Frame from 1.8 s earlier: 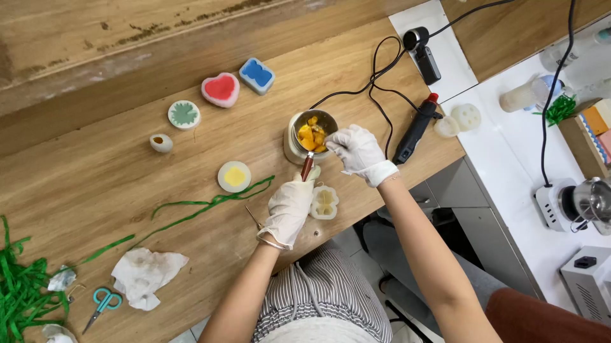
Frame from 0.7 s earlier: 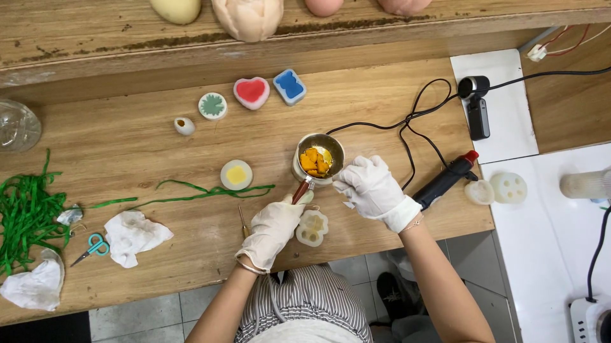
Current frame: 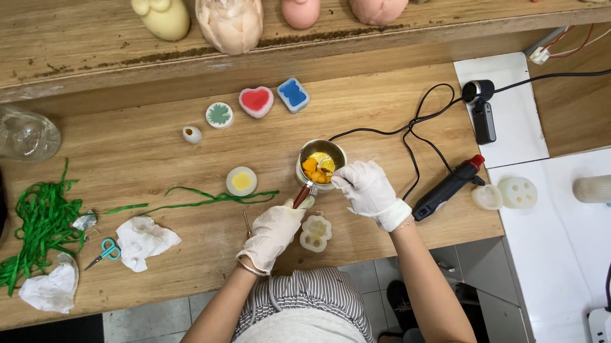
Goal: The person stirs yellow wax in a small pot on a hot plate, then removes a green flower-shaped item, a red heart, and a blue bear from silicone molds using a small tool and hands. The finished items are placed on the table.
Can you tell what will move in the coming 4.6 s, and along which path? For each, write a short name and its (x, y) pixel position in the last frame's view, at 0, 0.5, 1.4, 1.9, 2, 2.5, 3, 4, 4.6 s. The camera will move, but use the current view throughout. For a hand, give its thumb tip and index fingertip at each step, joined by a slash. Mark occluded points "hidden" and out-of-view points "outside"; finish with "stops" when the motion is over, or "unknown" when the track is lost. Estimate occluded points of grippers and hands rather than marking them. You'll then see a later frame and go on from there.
thin gold stirring spoon: (328, 172) (329, 167) (328, 172) (320, 170) (325, 170) (328, 152) (334, 150) (324, 182) (320, 173)
left hand: (311, 198)/(296, 209) (309, 199)/(295, 208) (310, 197)/(296, 207) (308, 199)/(292, 207) (306, 198)/(294, 208) (305, 193)/(301, 207) (303, 186)/(304, 203) (306, 192)/(306, 202) (308, 190)/(303, 202)
right hand: (334, 181)/(338, 181) (335, 170)/(337, 162) (330, 179)/(334, 173) (329, 180)/(329, 170) (330, 173)/(333, 165) (335, 166)/(337, 159) (351, 161)/(352, 159) (329, 191)/(335, 190) (320, 184)/(325, 195)

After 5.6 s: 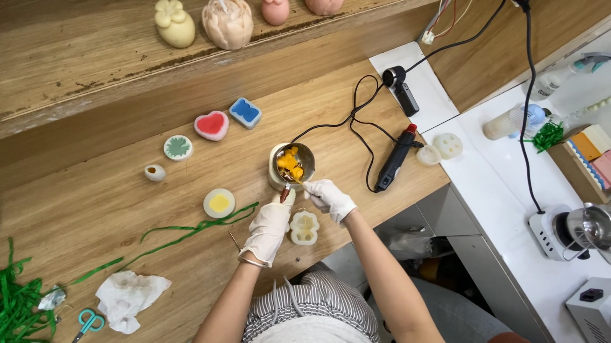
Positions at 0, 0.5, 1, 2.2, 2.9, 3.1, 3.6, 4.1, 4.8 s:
small steel pot with wooden handle: (294, 164) (277, 176) (293, 169) (296, 159) stops
thin gold stirring spoon: (299, 182) (290, 184) (304, 185) (307, 170) (301, 173) (318, 164) (305, 170) (295, 164) (299, 172)
left hand: (292, 192)/(288, 204) (278, 205)/(275, 219) (293, 195)/(288, 210) (293, 186)/(291, 205) (294, 186)/(290, 204) (295, 188)/(291, 205) (294, 186)/(293, 203) (296, 201)/(294, 213) (293, 185)/(297, 207)
right hand: (304, 183)/(308, 196) (295, 197)/(303, 195) (309, 194)/(312, 199) (309, 177)/(305, 186) (304, 179)/(302, 185) (323, 172)/(327, 178) (309, 182)/(312, 184) (309, 177)/(309, 179) (321, 182)/(318, 183)

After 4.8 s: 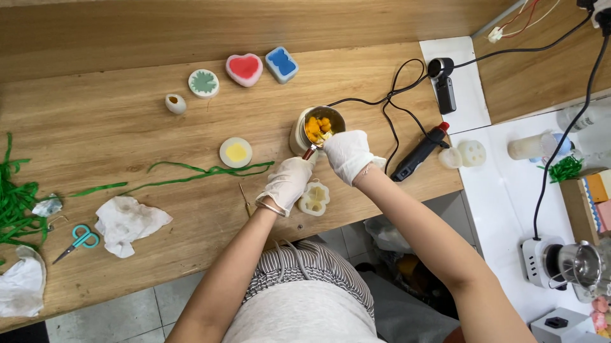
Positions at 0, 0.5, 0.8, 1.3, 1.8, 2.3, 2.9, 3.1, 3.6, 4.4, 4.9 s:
small steel pot with wooden handle: (323, 127) (320, 124) (317, 132) (320, 132) (314, 133) (319, 128) (310, 132) (311, 133) (310, 126) (312, 127) (308, 126)
thin gold stirring spoon: (322, 139) (328, 129) (342, 132) (317, 142) (319, 127) (324, 138) (325, 135) (325, 147) (320, 133) (321, 129) (323, 119)
left hand: (314, 151)/(310, 175) (308, 160)/(306, 170) (308, 155)/(305, 177) (304, 174)/(301, 176) (305, 158)/(305, 178) (309, 152)/(302, 178) (304, 159)/(297, 188) (309, 158)/(302, 185) (300, 169)/(300, 152) (307, 152)/(302, 172) (297, 164)/(299, 171)
right hand: (341, 156)/(337, 157) (343, 143)/(345, 147) (349, 138)/(351, 142) (317, 158)/(323, 161) (322, 123)/(321, 124) (336, 144)/(332, 139) (332, 146)/(329, 139) (327, 152)/(324, 145) (327, 137)/(324, 128) (326, 130)/(323, 125) (324, 122)/(322, 115)

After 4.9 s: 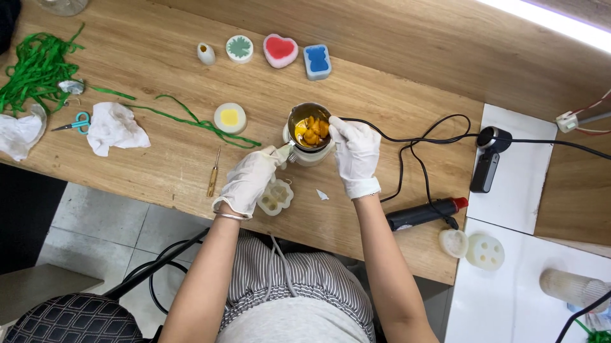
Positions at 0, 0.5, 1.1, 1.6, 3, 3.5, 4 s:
thin gold stirring spoon: (325, 126) (311, 141) (325, 142) (324, 126) (308, 128) stops
right hand: (325, 129)/(326, 121) (321, 147)/(319, 148) (332, 141)/(332, 140) (329, 134)/(331, 126) (319, 133)/(317, 118) stops

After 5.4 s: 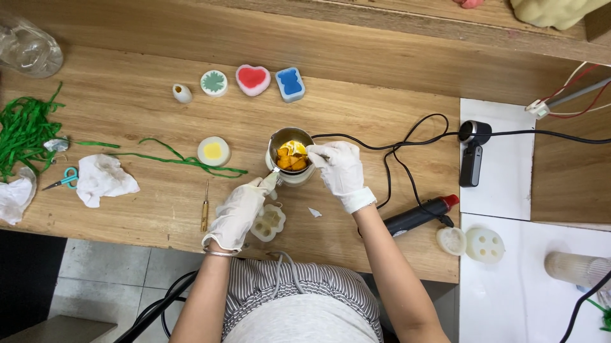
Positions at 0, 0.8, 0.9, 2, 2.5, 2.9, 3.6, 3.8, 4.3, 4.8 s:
thin gold stirring spoon: (303, 155) (304, 156) (302, 163) (301, 146) (299, 165) (302, 157) (307, 147) (301, 156) (298, 157) (289, 158)
left hand: (272, 179)/(271, 198) (277, 176)/(264, 189) (280, 176)/(269, 197) (280, 177)/(269, 198) (281, 179)/(268, 192) (275, 191)/(279, 177) (283, 182)/(270, 191) (280, 183)/(271, 187) (268, 200)/(281, 178) (280, 179)/(268, 198)
right hand: (308, 158)/(307, 151) (309, 158)/(310, 156) (303, 162)/(305, 163) (307, 156)/(306, 147) (307, 162)/(307, 160) (309, 156)/(309, 150) (312, 152)/(310, 146) (309, 160)/(310, 155) (302, 159)/(297, 153) (292, 169)/(292, 163)

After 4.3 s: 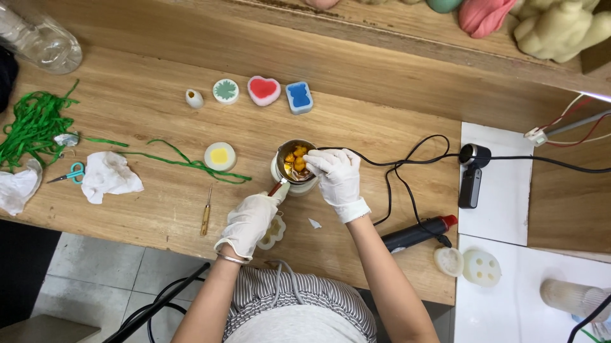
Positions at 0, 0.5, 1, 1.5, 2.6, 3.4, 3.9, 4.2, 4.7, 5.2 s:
thin gold stirring spoon: (304, 165) (295, 165) (301, 158) (292, 153) (294, 155) (308, 163) (324, 167) (313, 172) stops
left hand: (271, 205)/(285, 184) (285, 185)/(271, 203) (287, 182)/(273, 203) (286, 188)/(278, 189) (287, 181)/(278, 200) (289, 183)/(282, 199) (273, 204)/(288, 173) (235, 188)/(232, 163) (132, 146)/(164, 127) (246, 115)/(237, 90)
right hand: (308, 166)/(304, 160) (297, 176)/(297, 170) (303, 166)/(308, 165) (296, 167)/(297, 167) (296, 169)/(296, 170) (315, 170)/(314, 165) (316, 177)/(332, 149) (291, 210)/(306, 194) (141, 293)/(154, 295) (219, 232)/(225, 235)

